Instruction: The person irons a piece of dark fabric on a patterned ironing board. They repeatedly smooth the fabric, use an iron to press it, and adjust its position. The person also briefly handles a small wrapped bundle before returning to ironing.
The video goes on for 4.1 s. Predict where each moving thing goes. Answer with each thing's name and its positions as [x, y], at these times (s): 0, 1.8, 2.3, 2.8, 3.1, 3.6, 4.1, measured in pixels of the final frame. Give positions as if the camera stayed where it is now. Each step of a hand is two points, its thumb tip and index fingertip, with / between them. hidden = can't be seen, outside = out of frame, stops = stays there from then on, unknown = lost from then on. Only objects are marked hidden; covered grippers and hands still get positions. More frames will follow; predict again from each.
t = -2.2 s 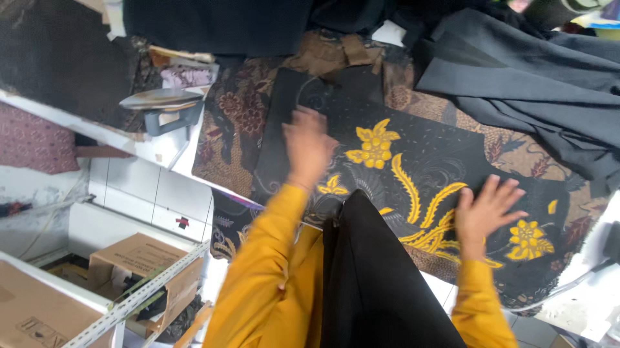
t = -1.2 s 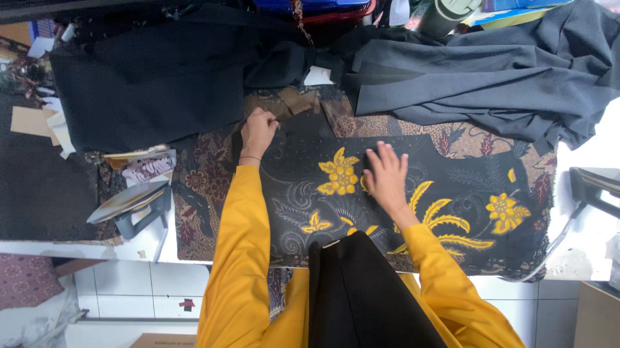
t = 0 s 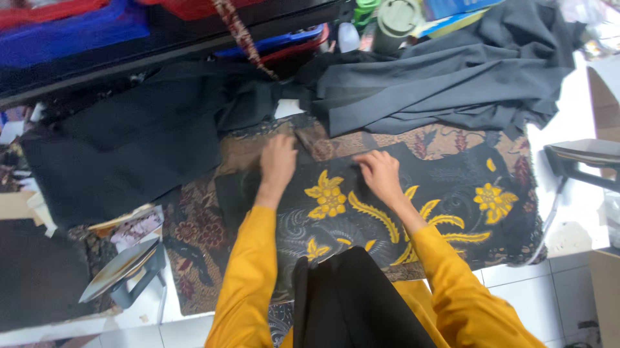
black batik panel with yellow flowers: [373, 208] [481, 295] stops
plain dark grey fabric panel: hidden [590, 82] [404, 217] [349, 197] [372, 191] [376, 159] [364, 182]
left hand: [297, 152]/[292, 140] [570, 137]/[503, 90] [316, 228]/[310, 236] [395, 235]/[395, 246] [314, 185]/[322, 179] [194, 210]/[198, 190] [230, 241]/[224, 238]
right hand: [363, 166]/[357, 160] outside [616, 188]/[609, 170] [445, 239]/[429, 221] [489, 209]/[471, 194] outside/[612, 136] [500, 205]/[510, 193]

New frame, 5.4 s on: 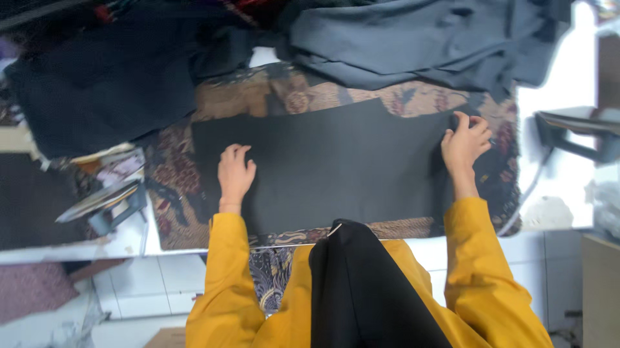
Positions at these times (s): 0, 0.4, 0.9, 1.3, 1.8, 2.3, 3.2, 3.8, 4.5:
electric iron with grey handle: [579, 133] [579, 133] [579, 133] [579, 133] [583, 116] [497, 135] [466, 192] [479, 158] [487, 126]
plain dark grey fabric panel: [334, 169] [335, 166] [336, 162] [337, 156] stops
left hand: [250, 163]/[248, 148] [264, 145]/[267, 129] [405, 220]/[421, 208] [437, 231]/[455, 217] [378, 200]/[380, 184] [354, 203]/[347, 178] [351, 206]/[345, 180] [358, 204]/[352, 179] [472, 202]/[477, 200]
right hand: [445, 130]/[451, 111] [390, 137]/[389, 116] [459, 172]/[466, 153] [483, 173]/[497, 156] [566, 124]/[584, 127] [481, 125]/[504, 126] [454, 190]/[473, 192] [469, 161]/[487, 156] [483, 123]/[499, 119]

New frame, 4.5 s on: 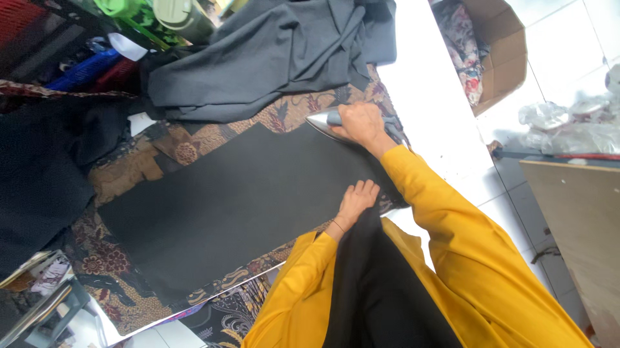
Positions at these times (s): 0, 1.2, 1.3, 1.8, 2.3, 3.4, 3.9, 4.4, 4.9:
electric iron with grey handle: [341, 125] [416, 107] stops
black batik panel with yellow flowers: hidden [329, 149] [288, 145] [230, 206] [223, 219] outside [248, 318] [218, 345] [218, 345]
plain dark grey fabric panel: [244, 198] [224, 209] [199, 231] [153, 195] [157, 203] hidden hidden hidden hidden
left hand: [370, 193]/[372, 190] [289, 187]/[287, 183] [223, 208]/[220, 203] [160, 321]/[163, 321] [241, 267]/[224, 271] outside outside [172, 277]/[147, 263] [239, 212]/[223, 189]
right hand: [333, 125]/[345, 116] [333, 160]/[334, 139] [326, 163]/[327, 141] [260, 215]/[252, 204] [211, 232]/[205, 229] outside [254, 330]/[249, 333] [292, 197]/[289, 171] [290, 191]/[289, 161]

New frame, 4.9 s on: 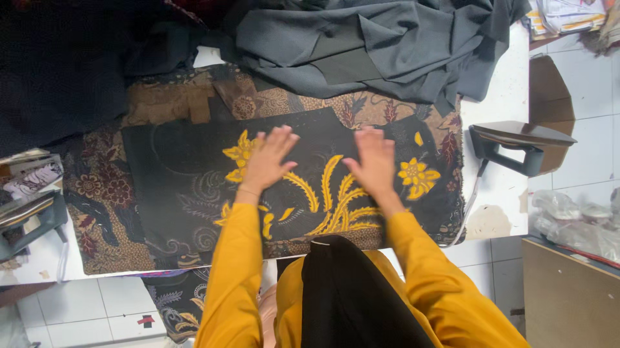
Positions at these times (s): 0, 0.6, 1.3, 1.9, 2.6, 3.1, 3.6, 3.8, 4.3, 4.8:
electric iron with grey handle: [513, 145] [464, 134] [251, 169] [183, 167] [474, 159] [507, 135] [493, 138] stops
plain dark grey fabric panel: hidden hidden hidden hidden hidden [390, 42] [414, 28] outside [219, 25] [169, 95]
left hand: [293, 164]/[291, 135] [293, 178]/[292, 151] [169, 183]/[149, 164] [170, 213]/[144, 203] [177, 198]/[153, 182] [361, 55]/[377, 33] [410, 26]/[393, 9] outside [201, 94]/[176, 45] outside
right hand: [348, 165]/[362, 138] [459, 149]/[466, 144] [234, 178]/[238, 166] [162, 177]/[172, 169] [463, 153]/[483, 152] [503, 150]/[507, 152] [437, 185]/[440, 178] [408, 162]/[409, 152] [268, 150]/[210, 136] [360, 61]/[343, 55]

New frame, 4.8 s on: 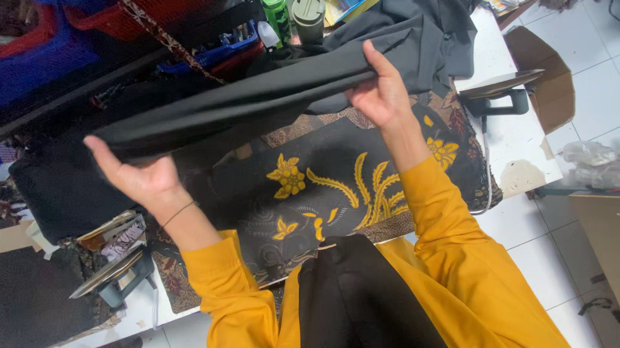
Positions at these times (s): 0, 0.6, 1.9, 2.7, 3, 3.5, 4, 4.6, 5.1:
plain dark grey fabric panel: [252, 102] [307, 156] [321, 180] [316, 178] stops
floral fabric bundle with red tie: hidden hidden [463, 148] [463, 148] [463, 148] [457, 135] [540, 166] [619, 87] outside
left hand: [93, 139]/[104, 121] [208, 225]/[211, 219] [267, 210]/[259, 200] [263, 195]/[256, 184] [264, 193]/[258, 182] [263, 189]/[257, 178] [267, 180]/[260, 169] [286, 187]/[277, 177] [287, 221]/[276, 213]
right hand: [370, 46]/[355, 48] [425, 124]/[427, 119] [427, 137]/[433, 124] [397, 139]/[407, 120] [399, 143]/[406, 123] [435, 133]/[472, 118] [548, 174]/[598, 158] outside outside

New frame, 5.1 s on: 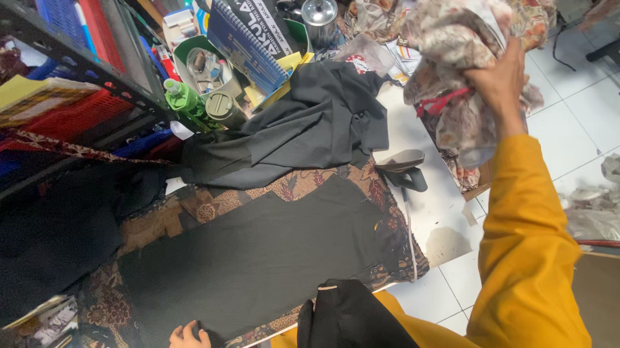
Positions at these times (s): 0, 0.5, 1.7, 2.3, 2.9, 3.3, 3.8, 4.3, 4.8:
plain dark grey fabric panel: [254, 259] [254, 259] [252, 270] [248, 267] [259, 274] [261, 272] [260, 275] [263, 265] [247, 279]
floral fabric bundle with red tie: [465, 72] [395, 58] hidden hidden hidden hidden hidden hidden hidden
left hand: [200, 326]/[189, 318] [212, 316]/[203, 306] [214, 298]/[205, 285] [187, 339]/[161, 332] [195, 342]/[167, 329] [170, 331]/[152, 317] [134, 306]/[119, 286] [121, 301]/[113, 284] [157, 284]/[146, 263]

